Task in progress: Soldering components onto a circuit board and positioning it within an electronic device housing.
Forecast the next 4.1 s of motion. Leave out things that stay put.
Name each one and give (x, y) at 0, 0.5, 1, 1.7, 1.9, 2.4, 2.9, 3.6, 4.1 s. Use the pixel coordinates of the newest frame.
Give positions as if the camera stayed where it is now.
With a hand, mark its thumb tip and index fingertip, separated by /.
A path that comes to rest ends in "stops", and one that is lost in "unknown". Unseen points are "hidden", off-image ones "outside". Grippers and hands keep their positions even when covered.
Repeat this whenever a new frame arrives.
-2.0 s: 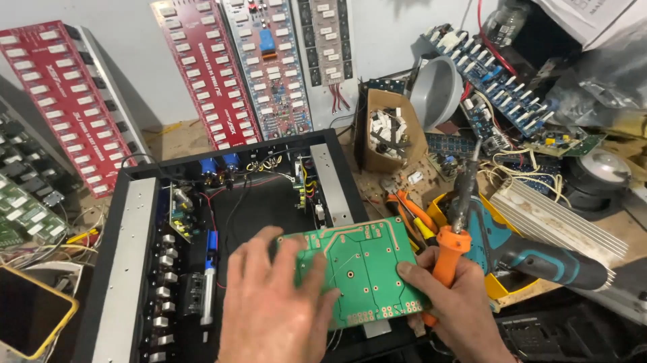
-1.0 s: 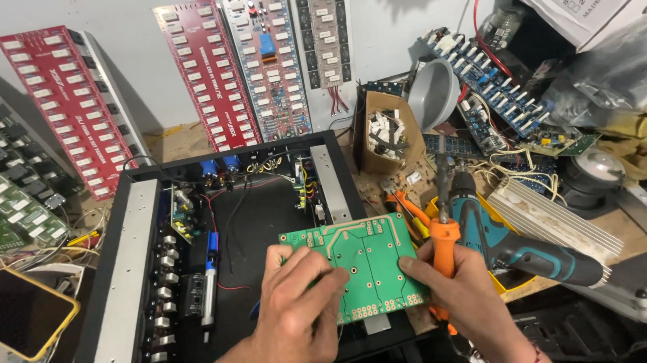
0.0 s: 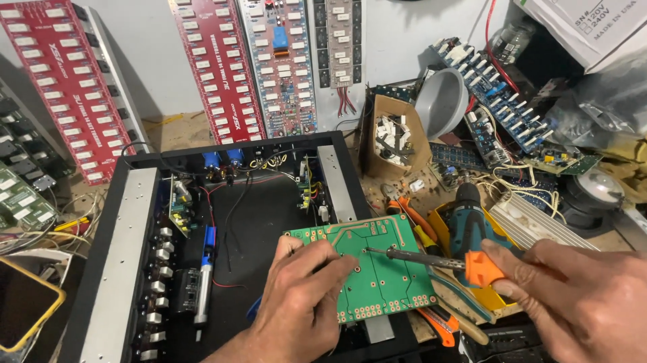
orange-handled soldering iron: (477, 268) (470, 261) (468, 260) (464, 259) (469, 258) (473, 258) (474, 260) (475, 281) (472, 290)
right hand: (507, 287)/(484, 239) (497, 281)/(477, 229) (500, 280)/(477, 228) (501, 284)/(475, 224) (516, 283)/(479, 223) (504, 279)/(480, 232) (507, 279)/(483, 235) (503, 297)/(483, 254) (499, 318)/(486, 262)

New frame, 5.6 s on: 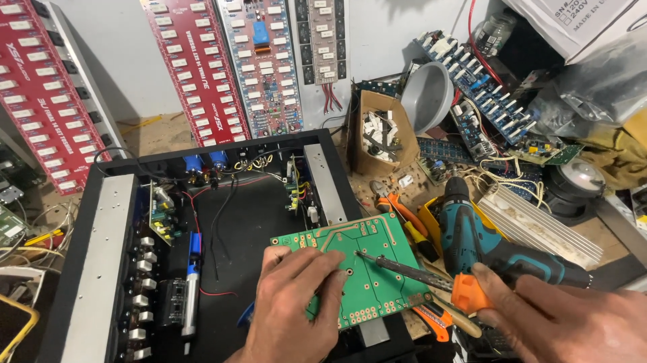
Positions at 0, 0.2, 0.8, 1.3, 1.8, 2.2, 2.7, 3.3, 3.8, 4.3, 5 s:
right hand: (493, 316)/(478, 264) (493, 318)/(476, 263) (491, 317)/(478, 268) (491, 326)/(475, 272) (492, 322)/(477, 271) (485, 318)/(480, 273) (494, 320)/(480, 271) (494, 313)/(479, 261) (490, 310)/(481, 267) (519, 305)/(476, 263) (520, 300)/(485, 264)

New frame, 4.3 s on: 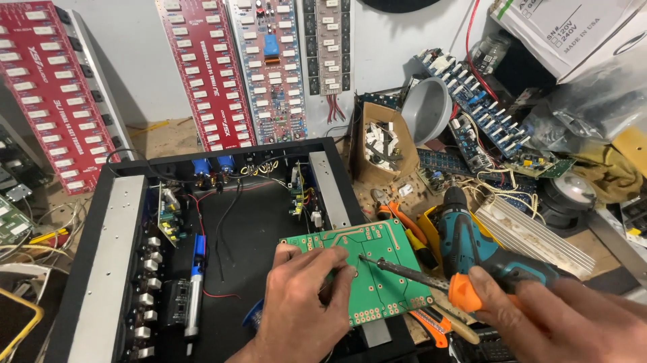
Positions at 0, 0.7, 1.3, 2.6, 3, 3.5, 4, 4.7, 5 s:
green circuit board: (356, 275) (359, 277) (359, 276) (313, 247) (316, 234) (331, 221) (333, 242) (323, 278) (335, 282)
orange-handled soldering iron: (460, 291) (464, 289) (472, 265) (408, 175) (426, 181) (437, 175) (439, 201) (453, 258) (462, 256)
left hand: (349, 266)/(347, 266) (352, 269)/(350, 267) (352, 268)/(351, 264) (284, 215)/(281, 207) (259, 208)/(259, 201) (333, 287)/(270, 203) (350, 282)/(321, 234) (313, 324)/(323, 316) (323, 328)/(326, 332)
right hand: (516, 303)/(475, 262) (516, 298)/(483, 264) (495, 283)/(482, 243) (371, 200)/(385, 209) (385, 220)/(395, 217) (395, 211)/(414, 211) (397, 234)/(415, 232) (391, 296)/(402, 286) (403, 291)/(408, 267)

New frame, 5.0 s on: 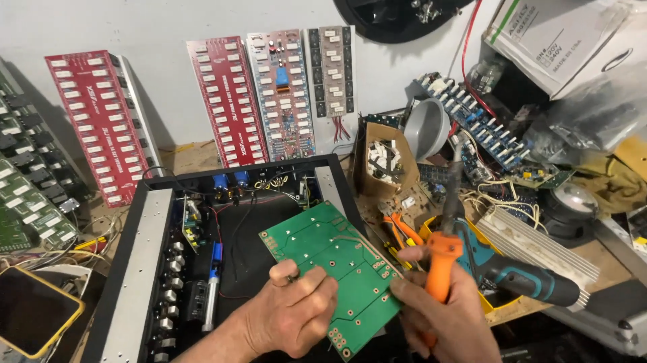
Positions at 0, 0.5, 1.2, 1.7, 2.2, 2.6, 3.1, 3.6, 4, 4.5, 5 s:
green circuit board: (333, 270) (355, 246) (351, 247) (346, 253) (347, 258) (352, 268) (353, 267) (322, 251) (344, 244) (382, 277) (385, 281)
orange-handled soldering iron: (444, 248) (442, 226) (439, 235) (434, 240) (439, 242) (451, 259) (444, 244) (390, 195) (447, 205) (481, 293) (468, 285)
left hand: (321, 307)/(324, 312) (338, 267)/(346, 272) (220, 273)/(237, 246) outside/(107, 354) (164, 346)/(181, 316) (320, 288)/(333, 270) (355, 285)/(367, 272) (355, 282)/(363, 275) (288, 236)/(282, 233) (335, 216)/(346, 220) (343, 222)/(351, 219)
right hand: (392, 280)/(399, 260) (400, 264)/(409, 250) (395, 267)/(403, 259) (388, 267)/(399, 261) (391, 270)/(407, 264) (398, 279)/(409, 276) (406, 275)/(416, 266) (366, 231)/(374, 231) (402, 237)/(417, 236) (429, 322)/(443, 313) (422, 315)/(437, 316)

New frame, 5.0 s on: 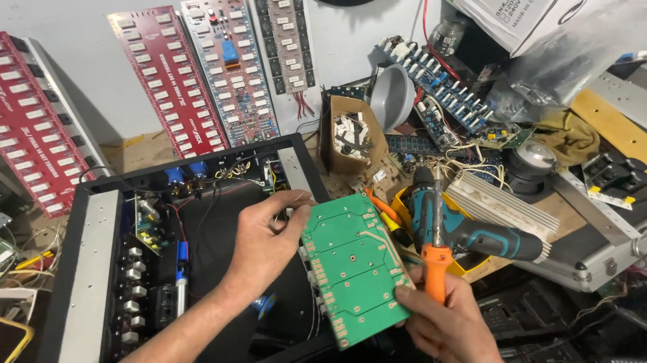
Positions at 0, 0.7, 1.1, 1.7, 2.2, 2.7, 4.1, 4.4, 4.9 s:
green circuit board: (354, 264) (339, 261) stops
orange-handled soldering iron: (437, 256) (445, 244) (428, 198) (398, 198) (425, 201) (470, 287) (463, 288) (463, 290) (464, 294)
thin strand of solder wire: hidden hidden (331, 266) (354, 248) (362, 264) (335, 269) (334, 275) (336, 275) (340, 274)
left hand: (304, 207)/(314, 203) (263, 205)/(268, 190) (308, 275)/(311, 218) (341, 283)/(338, 215) (346, 266)/(352, 268) (301, 286)/(314, 294) (299, 291)/(310, 297) (301, 292)/(313, 291) (305, 289)/(315, 291)
right hand: (394, 292)/(409, 290) (412, 267)/(412, 270) (388, 251)/(378, 235) (358, 252)/(358, 243) (378, 259)/(387, 257) (495, 303)/(481, 257) (482, 295)/(487, 275) (486, 300)/(492, 282) (494, 310)/(490, 277)

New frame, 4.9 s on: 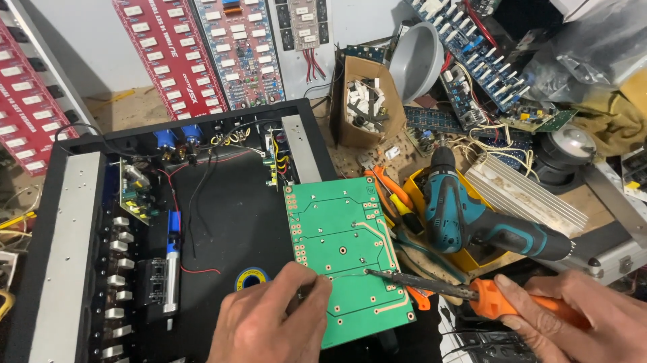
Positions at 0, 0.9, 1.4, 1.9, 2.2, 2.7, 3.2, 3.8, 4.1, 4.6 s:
orange-handled soldering iron: (482, 297) (483, 299) (483, 300) (486, 303) (484, 304) (481, 310) (471, 329) (482, 283) (469, 252) (469, 247)
left hand: (305, 289)/(317, 293) (306, 287)/(318, 294) (314, 286)/(326, 288) (309, 287)/(322, 289) (308, 288)/(323, 292) (315, 282)/(328, 289) (325, 278)/(322, 298) (316, 294)/(329, 284) (319, 294)/(329, 287) (326, 299)/(335, 284)
right hand: (515, 320)/(515, 283) (511, 316)/(506, 275) (503, 314)/(506, 283) (517, 316)/(511, 294) (508, 313)/(511, 299) (509, 324)/(507, 330) (493, 326)/(484, 354) (527, 302)/(494, 270) (529, 258)/(486, 235) (533, 254)/(483, 229)

